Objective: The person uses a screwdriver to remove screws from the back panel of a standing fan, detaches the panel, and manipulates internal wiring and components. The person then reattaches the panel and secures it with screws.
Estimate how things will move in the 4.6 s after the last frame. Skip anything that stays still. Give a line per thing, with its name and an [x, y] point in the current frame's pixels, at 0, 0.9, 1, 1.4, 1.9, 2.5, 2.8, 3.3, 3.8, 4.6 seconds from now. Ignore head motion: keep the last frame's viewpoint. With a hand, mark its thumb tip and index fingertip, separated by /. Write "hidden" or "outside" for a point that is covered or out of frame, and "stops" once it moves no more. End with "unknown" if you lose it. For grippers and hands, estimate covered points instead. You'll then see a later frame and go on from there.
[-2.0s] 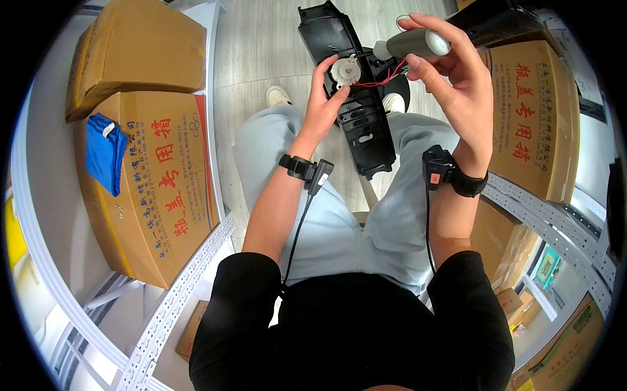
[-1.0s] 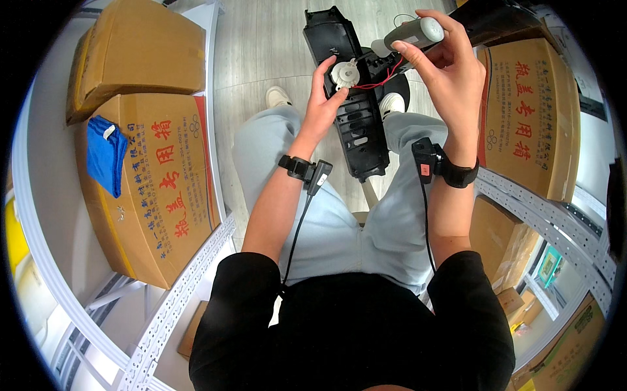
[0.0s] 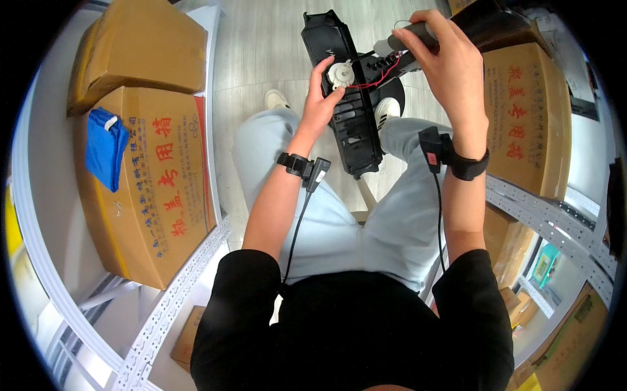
gray-handled screwdriver: [400, 41] [377, 37] [383, 39] [378, 37] [383, 42] [381, 41] [388, 45] [393, 55] [429, 59] [352, 64]
left hand: [345, 89]/[331, 57] [344, 83]/[330, 54] [345, 84]/[331, 54] [347, 85]/[333, 54] [343, 82]/[330, 55] [345, 83]/[332, 54] [345, 84]/[334, 55] [334, 72]/[338, 60] [334, 72]/[338, 68] [328, 69]/[333, 65]
right hand: [406, 39]/[409, 20] [381, 33]/[386, 10] [389, 29]/[396, 7] [376, 31]/[390, 10] [384, 39]/[392, 16] [382, 42]/[388, 14] [388, 40]/[398, 22] [400, 49]/[416, 37] [434, 34]/[444, 26] [335, 75]/[343, 55]

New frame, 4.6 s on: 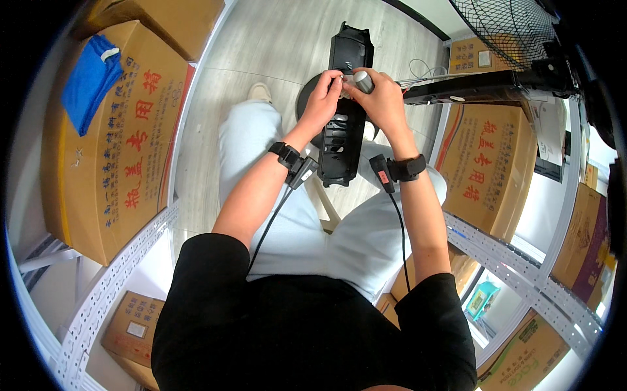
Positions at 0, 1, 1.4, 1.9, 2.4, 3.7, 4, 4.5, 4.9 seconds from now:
gray-handled screwdriver: [363, 82] [355, 91] [385, 93] [379, 96] [384, 93] [366, 89] [362, 92] stops
left hand: [339, 79]/[342, 77] [330, 75]/[335, 74] [334, 75]/[339, 74] [332, 75]/[337, 73] [334, 75]/[339, 74] [330, 72]/[336, 71] [329, 72]/[336, 70] [330, 73]/[332, 69] [335, 76]/[337, 71]
right hand: [346, 87]/[358, 72] [347, 98]/[352, 74] [360, 90]/[364, 75] [361, 85]/[360, 81] [364, 81]/[368, 74] [344, 89]/[361, 74] stops

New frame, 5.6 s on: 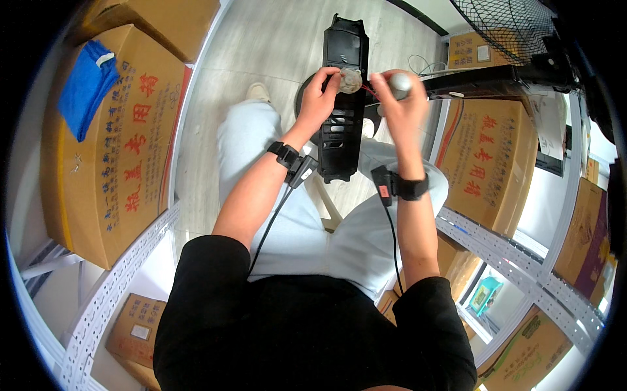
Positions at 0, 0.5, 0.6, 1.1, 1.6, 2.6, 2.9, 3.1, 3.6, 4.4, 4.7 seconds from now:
gray-handled screwdriver: [400, 88] [426, 93] [421, 95] [416, 89] [412, 90] [397, 102] [389, 96] [385, 92] [394, 90] stops
right hand: [370, 77]/[384, 79] [452, 89]/[444, 87] [446, 89]/[438, 88] [431, 90]/[440, 81] [426, 92]/[438, 88] [398, 107]/[421, 95] [376, 95]/[405, 73] [376, 94]/[400, 65] [395, 86]/[412, 62] [397, 89]/[413, 69] [407, 92]/[418, 75]

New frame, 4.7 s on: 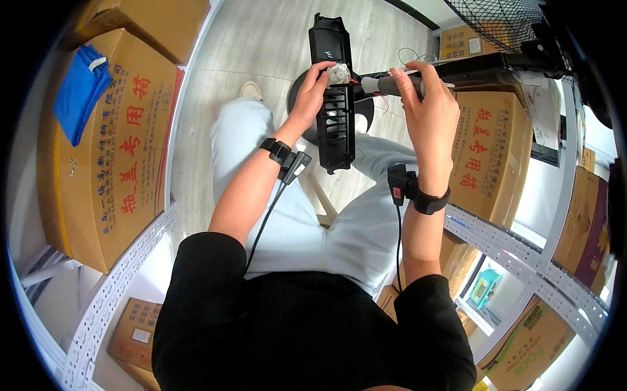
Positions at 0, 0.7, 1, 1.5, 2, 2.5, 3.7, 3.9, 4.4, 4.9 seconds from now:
gray-handled screwdriver: [387, 86] [385, 87] [390, 89] [387, 89] [383, 88] [380, 87] [386, 68] stops
right hand: [399, 85]/[409, 67] [390, 84]/[413, 82] [396, 89]/[411, 76] [389, 92]/[407, 77] [385, 94]/[404, 82] [382, 92]/[402, 77] [388, 74]/[411, 63] [388, 77]/[412, 65] stops

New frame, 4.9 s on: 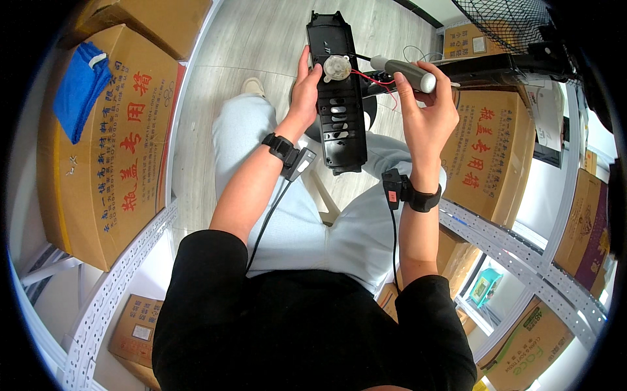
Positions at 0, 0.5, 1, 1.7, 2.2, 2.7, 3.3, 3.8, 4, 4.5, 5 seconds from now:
gray-handled screwdriver: [395, 68] [384, 62] [368, 53] [406, 81] [401, 77] [402, 80] [402, 86] [400, 88] [401, 91] [421, 84] [407, 76]
right hand: [396, 75]/[420, 64] [383, 71]/[406, 57] [368, 62]/[388, 47] [420, 87]/[435, 80] [415, 81]/[430, 74] [416, 86]/[431, 78] [419, 94]/[430, 86] [416, 100]/[426, 88] [418, 103]/[426, 93] [429, 94]/[447, 86] [413, 83]/[432, 73]

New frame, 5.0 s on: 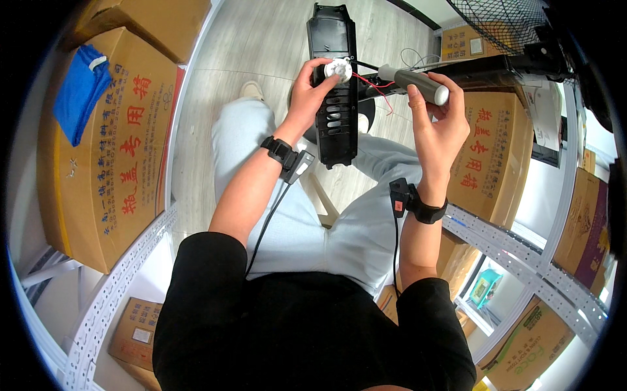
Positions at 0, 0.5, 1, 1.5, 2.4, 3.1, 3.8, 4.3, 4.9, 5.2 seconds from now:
gray-handled screwdriver: [404, 79] [397, 71] [395, 70] [397, 70] [396, 73] [397, 72] [398, 73] [397, 70] [409, 68] [403, 65]
right hand: [410, 86]/[429, 76] [397, 69]/[423, 55] [401, 70]/[419, 54] [401, 69]/[420, 57] [398, 74]/[419, 57] [398, 72]/[419, 59] [403, 70]/[418, 53] [402, 71]/[414, 56] [421, 69]/[433, 57] [414, 70]/[427, 60]

